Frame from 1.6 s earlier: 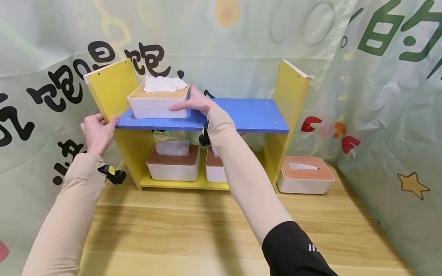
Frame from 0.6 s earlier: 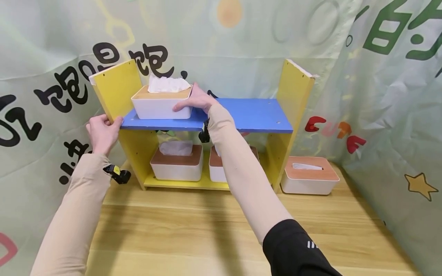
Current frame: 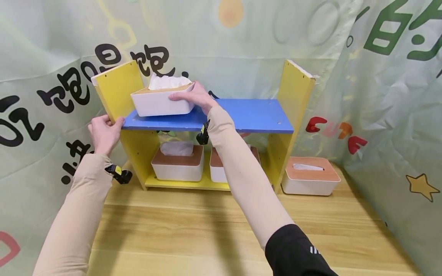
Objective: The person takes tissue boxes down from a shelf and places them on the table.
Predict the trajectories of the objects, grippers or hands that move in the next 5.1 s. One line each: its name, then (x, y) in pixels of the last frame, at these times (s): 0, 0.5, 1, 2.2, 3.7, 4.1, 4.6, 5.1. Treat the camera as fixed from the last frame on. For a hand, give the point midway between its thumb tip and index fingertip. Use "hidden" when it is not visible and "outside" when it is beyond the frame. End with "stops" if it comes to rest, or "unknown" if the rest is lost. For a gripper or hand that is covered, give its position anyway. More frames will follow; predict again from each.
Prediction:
white tissue box with light wooden lid: (163, 100) (163, 100) (162, 100) (164, 102) (168, 97) (171, 97) (175, 102) (183, 106)
right hand: (175, 94) (179, 92) (175, 93) (180, 90) (187, 85) (192, 87) (198, 89) (207, 94)

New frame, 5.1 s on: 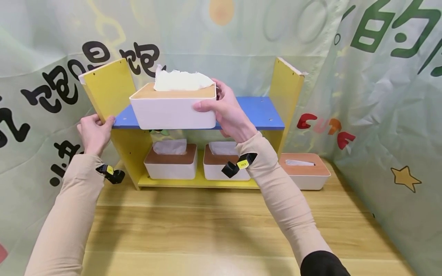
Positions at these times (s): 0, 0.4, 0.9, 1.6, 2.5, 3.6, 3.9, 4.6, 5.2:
white tissue box with light wooden lid: (174, 104) (182, 108) (193, 115) (210, 132) (234, 151) (259, 177) (264, 183) (276, 193) (285, 200)
right hand: (198, 92) (209, 95) (222, 102) (238, 119) (258, 141) (281, 169) (286, 176) (297, 186) (305, 194)

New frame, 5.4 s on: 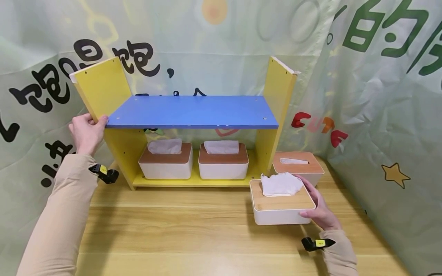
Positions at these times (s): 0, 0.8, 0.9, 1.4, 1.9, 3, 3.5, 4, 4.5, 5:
white tissue box with light wooden lid: (282, 200) (292, 203) (292, 203) (294, 205) (300, 205) (304, 208) (305, 208) (303, 210) (304, 210) (307, 207)
right hand: (301, 194) (311, 197) (311, 197) (314, 198) (320, 198) (324, 204) (326, 206) (324, 203) (320, 196) (323, 193)

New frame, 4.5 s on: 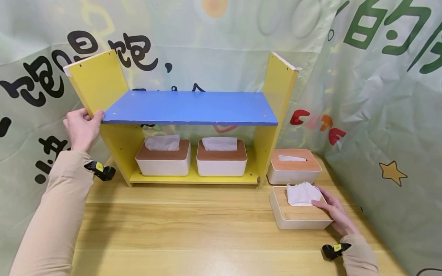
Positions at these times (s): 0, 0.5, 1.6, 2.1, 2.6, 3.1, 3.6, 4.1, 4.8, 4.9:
right hand: (318, 193) (321, 191) (323, 190) (323, 189) (324, 189) (328, 188) (331, 186) (328, 182) (307, 176) (303, 176)

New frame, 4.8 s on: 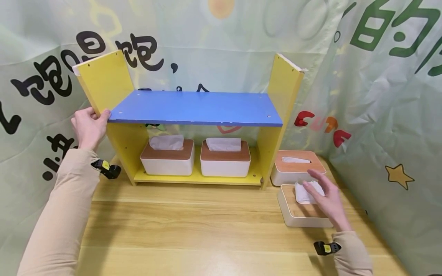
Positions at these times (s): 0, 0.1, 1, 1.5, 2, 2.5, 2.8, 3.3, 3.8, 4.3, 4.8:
right hand: (311, 178) (307, 177) (271, 177) (258, 173) (253, 167) (250, 162) (249, 160) (249, 157) (247, 155) stops

